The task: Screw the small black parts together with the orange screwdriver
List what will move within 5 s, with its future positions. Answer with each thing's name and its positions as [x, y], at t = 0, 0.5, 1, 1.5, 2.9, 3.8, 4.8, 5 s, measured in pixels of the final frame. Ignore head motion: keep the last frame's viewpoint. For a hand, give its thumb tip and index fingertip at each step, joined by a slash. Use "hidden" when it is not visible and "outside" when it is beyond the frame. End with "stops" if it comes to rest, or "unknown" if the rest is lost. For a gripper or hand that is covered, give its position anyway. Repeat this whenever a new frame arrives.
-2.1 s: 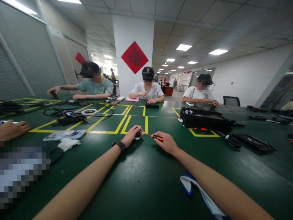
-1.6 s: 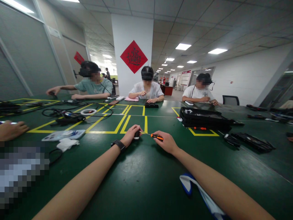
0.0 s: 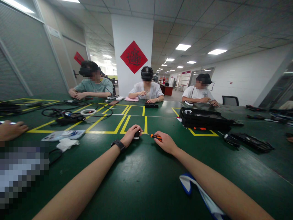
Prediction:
left hand: [140, 127]/[141, 130] [140, 127]/[141, 130] [143, 130]/[142, 130] stops

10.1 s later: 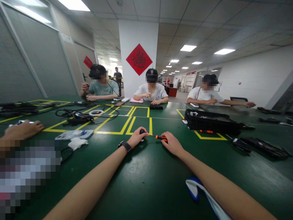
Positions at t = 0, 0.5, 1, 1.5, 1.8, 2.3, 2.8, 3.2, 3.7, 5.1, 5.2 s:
orange and black screwdriver: [160, 137] [161, 138] [160, 140] [160, 139] [160, 139] [161, 139] [161, 138] [160, 139] [161, 139] [157, 145] [157, 145]
small black part with white label: [142, 134] [143, 135] [143, 135] [142, 134] [143, 134] [143, 134] [143, 134] [142, 134] [142, 134] [152, 139] [153, 139]
left hand: [147, 134]/[147, 133] [148, 136]/[148, 133] [147, 137]/[147, 133] [147, 137]/[147, 133] [147, 136]/[148, 133] [148, 136]/[147, 132] [148, 136]/[147, 132] [148, 135]/[147, 132] [148, 135]/[147, 132] [155, 131]/[155, 129] [157, 132]/[157, 129]
right hand: [162, 141]/[161, 138] [161, 141]/[159, 139] [161, 143]/[157, 139] [161, 143]/[158, 140] [160, 142]/[158, 138] [161, 141]/[158, 140] [161, 139]/[160, 140] [160, 141]/[160, 140] [161, 141]/[160, 140] [152, 146]/[156, 142] [153, 145]/[156, 138]

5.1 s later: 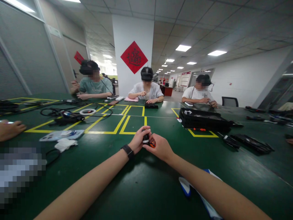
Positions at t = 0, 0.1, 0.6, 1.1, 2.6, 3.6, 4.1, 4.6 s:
small black part with white label: [146, 138] [147, 138] [152, 134] [160, 132] [207, 141] [215, 146] [233, 145] [243, 146]
left hand: [149, 130]/[149, 127] [151, 131]/[151, 128] [142, 128]/[142, 128] [151, 136]/[153, 137] [152, 140]/[153, 143] stops
right hand: [146, 146]/[150, 141] [146, 144]/[150, 137] [154, 139]/[155, 130] [156, 136]/[159, 130] [202, 142]/[203, 136] [216, 146]/[215, 142] [231, 146]/[235, 144] [238, 142]/[241, 142]

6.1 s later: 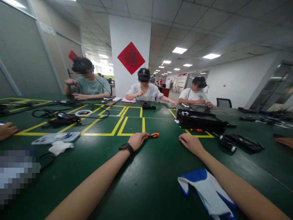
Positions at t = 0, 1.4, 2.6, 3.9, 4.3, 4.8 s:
small black part with white label: [228, 146] [228, 146] [226, 146] [215, 147] [161, 137] [155, 135]
left hand: [147, 137]/[150, 135] [146, 139]/[148, 137] [147, 139]/[148, 137] [148, 140]/[150, 137] [154, 134]/[157, 134] [149, 131]/[151, 132]
right hand: [182, 139]/[181, 139] [227, 147]/[226, 145] [226, 149]/[225, 144] [211, 149]/[211, 145] [160, 138]/[158, 135] [151, 139]/[152, 130]

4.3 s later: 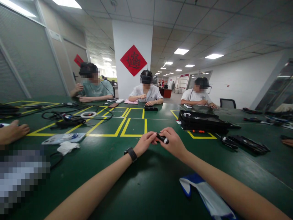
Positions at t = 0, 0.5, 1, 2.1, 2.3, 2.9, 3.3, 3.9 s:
small black part with white label: [163, 138] [156, 137] [123, 136] [116, 142] [117, 140] stops
small black plastic part: hidden hidden [222, 141] [155, 158] [133, 148] [126, 143] [124, 139] [123, 138]
left hand: [156, 135]/[158, 135] [151, 132]/[153, 133] [124, 129]/[125, 130] [119, 133]/[121, 135] [120, 134]/[123, 133] [125, 143]/[127, 134] stops
right hand: [161, 139]/[160, 136] [153, 140]/[154, 131] [219, 140]/[222, 138] [156, 163]/[153, 153] [132, 152]/[136, 145] [124, 150]/[127, 138] [124, 144]/[127, 137] [190, 138]/[190, 135]

